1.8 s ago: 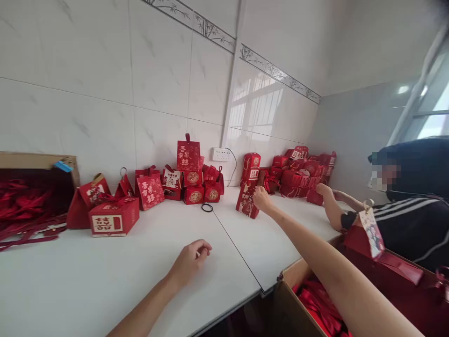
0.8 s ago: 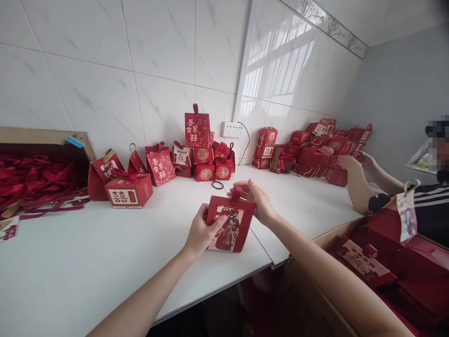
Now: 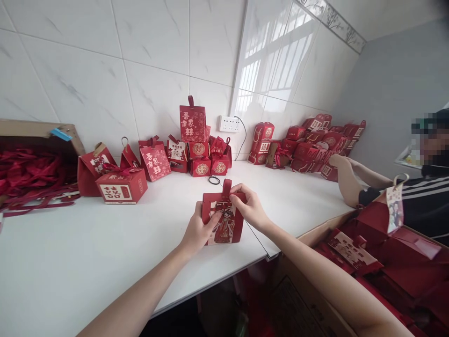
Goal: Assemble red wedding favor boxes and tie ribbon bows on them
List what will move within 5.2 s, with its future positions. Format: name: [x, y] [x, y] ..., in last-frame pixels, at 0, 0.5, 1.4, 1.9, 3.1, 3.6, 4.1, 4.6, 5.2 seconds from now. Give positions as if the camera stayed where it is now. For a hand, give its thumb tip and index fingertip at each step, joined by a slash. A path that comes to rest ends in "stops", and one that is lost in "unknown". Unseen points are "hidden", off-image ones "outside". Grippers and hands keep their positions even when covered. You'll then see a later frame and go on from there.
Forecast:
red tent-shaped favor box with bride illustration: [223, 218] [223, 219] [226, 209] [227, 208] [233, 200] [236, 205] [237, 209] [230, 207] [227, 204]
left hand: [220, 211]/[212, 206] [219, 211]/[212, 207] [218, 211]/[208, 198] [217, 211]/[210, 203] [226, 225]/[217, 198] [229, 231]/[220, 203] [229, 233]/[218, 202] [211, 208]/[210, 205] [206, 204]/[203, 205]

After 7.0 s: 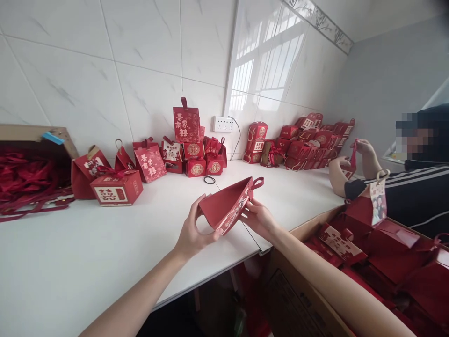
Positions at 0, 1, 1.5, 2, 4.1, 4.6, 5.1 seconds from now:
red tent-shaped favor box with bride illustration: [227, 206] [238, 213] [239, 211] [273, 229] [391, 276] [371, 278] [371, 278]
left hand: [223, 228]/[206, 195] [228, 244]/[221, 210] [224, 239]/[219, 214] [224, 222]/[214, 197] unknown
right hand: [244, 203]/[244, 197] [259, 195]/[250, 190] [252, 201]/[245, 189] [285, 223]/[258, 237] [385, 287]/[388, 282] unknown

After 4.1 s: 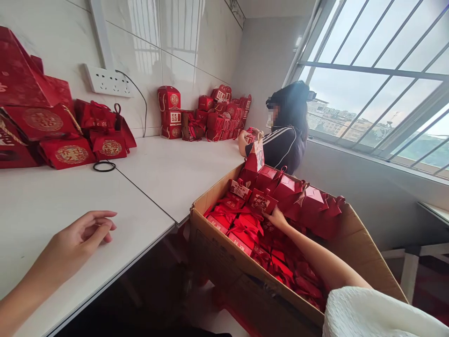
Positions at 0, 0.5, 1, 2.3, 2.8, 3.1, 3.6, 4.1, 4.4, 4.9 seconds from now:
red tent-shaped favor box with bride illustration: [262, 203] [252, 210] stops
red double-happiness box with ribbon bow: outside outside outside [93, 234] [93, 232] [95, 236] [83, 238] [87, 232] [94, 231] [94, 234]

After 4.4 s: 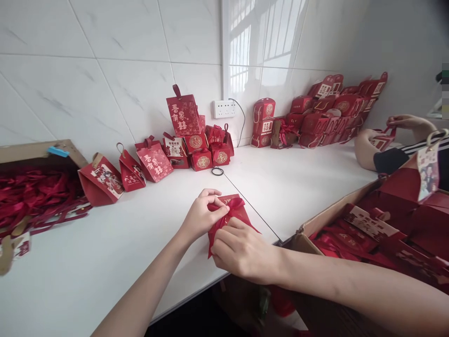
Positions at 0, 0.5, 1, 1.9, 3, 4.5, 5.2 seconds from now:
red double-happiness box with ribbon bow: [227, 219] [228, 223] [227, 223] [230, 223] [234, 222] [251, 222] [257, 230]
left hand: [228, 207]/[224, 212] [229, 205]/[226, 210] [213, 198]/[209, 204] [212, 202]/[204, 218] [215, 205]/[206, 219] [247, 239]/[247, 243] [267, 258]/[274, 262]
right hand: [215, 243]/[222, 255] [247, 211]/[266, 229] [231, 204]/[240, 205] [240, 199]/[250, 208] [243, 200]/[248, 211] [251, 236]/[267, 188] [257, 241]/[289, 196]

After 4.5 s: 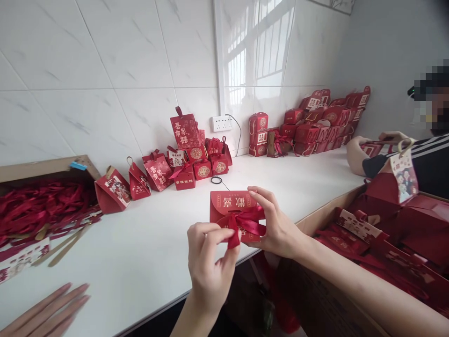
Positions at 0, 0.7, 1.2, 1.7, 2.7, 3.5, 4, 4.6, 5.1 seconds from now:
red double-happiness box with ribbon bow: [235, 217] [234, 219] [234, 220] [243, 223] [278, 203] [290, 220] [285, 218] [289, 208] [286, 212]
left hand: [234, 233]/[232, 235] [247, 245]/[249, 246] [251, 250]/[252, 252] [260, 251]/[261, 257] [207, 196]/[204, 204] [212, 211]/[207, 217] [219, 213]/[219, 191] [246, 247]/[255, 259] [201, 211]/[200, 218]
right hand: [241, 234]/[249, 191] [244, 236]/[259, 195] [244, 238]/[263, 194] [251, 244]/[275, 199] [297, 192]/[274, 200] [309, 204]/[280, 214] [308, 202]/[279, 211] [309, 197]/[283, 202] [304, 202]/[282, 207]

